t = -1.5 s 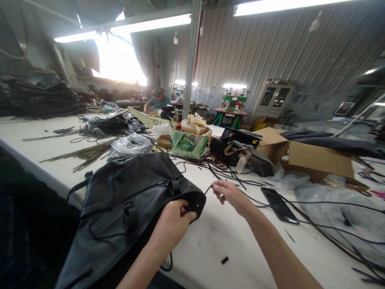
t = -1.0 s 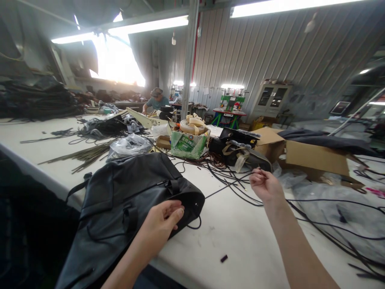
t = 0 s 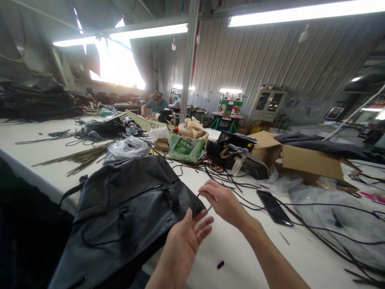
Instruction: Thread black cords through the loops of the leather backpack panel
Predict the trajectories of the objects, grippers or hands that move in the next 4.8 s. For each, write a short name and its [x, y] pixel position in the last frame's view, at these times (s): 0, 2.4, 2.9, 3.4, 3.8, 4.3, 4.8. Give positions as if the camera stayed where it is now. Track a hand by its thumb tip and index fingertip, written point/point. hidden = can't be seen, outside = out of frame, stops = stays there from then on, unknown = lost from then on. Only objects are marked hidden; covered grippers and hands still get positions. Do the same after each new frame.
black drawstring cord: [205, 205] hidden hidden [179, 238] [174, 236] [172, 231] [170, 227]

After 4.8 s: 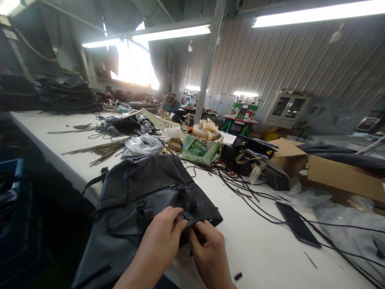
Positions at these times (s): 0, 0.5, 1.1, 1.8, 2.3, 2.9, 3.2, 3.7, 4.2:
black leather backpack panel: [143, 210] [138, 215] [147, 211] [145, 209] [145, 209] [145, 209] [145, 209] [145, 209] [158, 225]
black drawstring cord: [188, 229] [185, 219] [195, 216] [170, 200] [174, 207] [170, 204] [172, 202] [172, 195] [191, 185]
left hand: [183, 219]/[187, 218] [192, 210]/[197, 219] [123, 211]/[116, 222] [178, 167]/[177, 174] [182, 201]/[174, 189] [168, 195]/[175, 196] [173, 193]/[178, 192] [175, 188]/[179, 197] [205, 152]/[212, 169]
right hand: [190, 227]/[186, 237] [187, 229]/[184, 228] [188, 224]/[185, 222] [176, 201]/[168, 209] [181, 199]/[176, 211] [170, 212]/[165, 225] [173, 210]/[169, 227] [176, 213]/[172, 208] [183, 232]/[167, 243]

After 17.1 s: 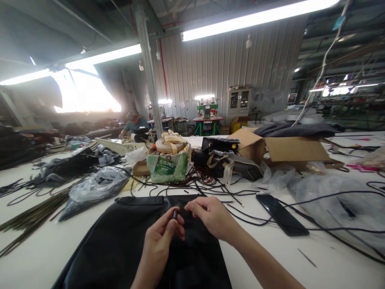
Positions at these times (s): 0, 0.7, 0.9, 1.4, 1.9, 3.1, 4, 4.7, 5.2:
black drawstring cord: [189, 218] [197, 210] [205, 216] [178, 215] [176, 216] [175, 222] [178, 224] [180, 229] [195, 245]
small black cord lock: [175, 214] [170, 218] [170, 219] [168, 219] [167, 218] [170, 220] [173, 223] [169, 218] [163, 214]
left hand: [177, 219]/[180, 210] [169, 221]/[175, 214] [170, 221]/[174, 213] [167, 222]/[172, 215] [167, 222]/[171, 214] [170, 224]/[174, 216] [175, 227]/[178, 217] [171, 222]/[172, 211] [164, 217]/[166, 207]
right hand: [186, 204]/[189, 217] [194, 191]/[190, 197] [197, 186]/[192, 191] [181, 215]/[176, 217] [180, 216]/[174, 219] [177, 224]/[176, 228] [180, 223]/[180, 233] [180, 218]/[177, 218] [203, 246]/[202, 250]

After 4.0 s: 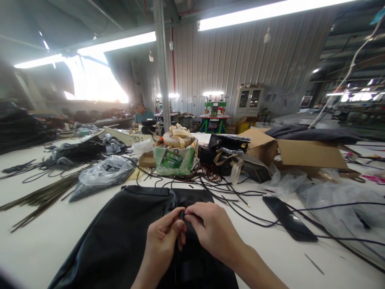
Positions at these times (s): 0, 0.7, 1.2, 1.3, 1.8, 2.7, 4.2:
black drawstring cord: [186, 217] [189, 221] [202, 239] [207, 236] [216, 226] [182, 216] [179, 217]
small black cord lock: [182, 215] [177, 210] [172, 205] [173, 205] [177, 210] [177, 213] [175, 213]
left hand: [184, 219]/[185, 210] [180, 214]/[180, 203] [173, 208]/[174, 199] [174, 209]/[175, 199] [181, 215]/[180, 202] [178, 218]/[180, 209] [176, 217]/[178, 208]
right hand: [188, 216]/[187, 225] [190, 210]/[186, 210] [210, 240]/[208, 244] [214, 237]/[205, 237] [202, 203]/[197, 199] [188, 218]/[186, 225] [182, 218]/[182, 227]

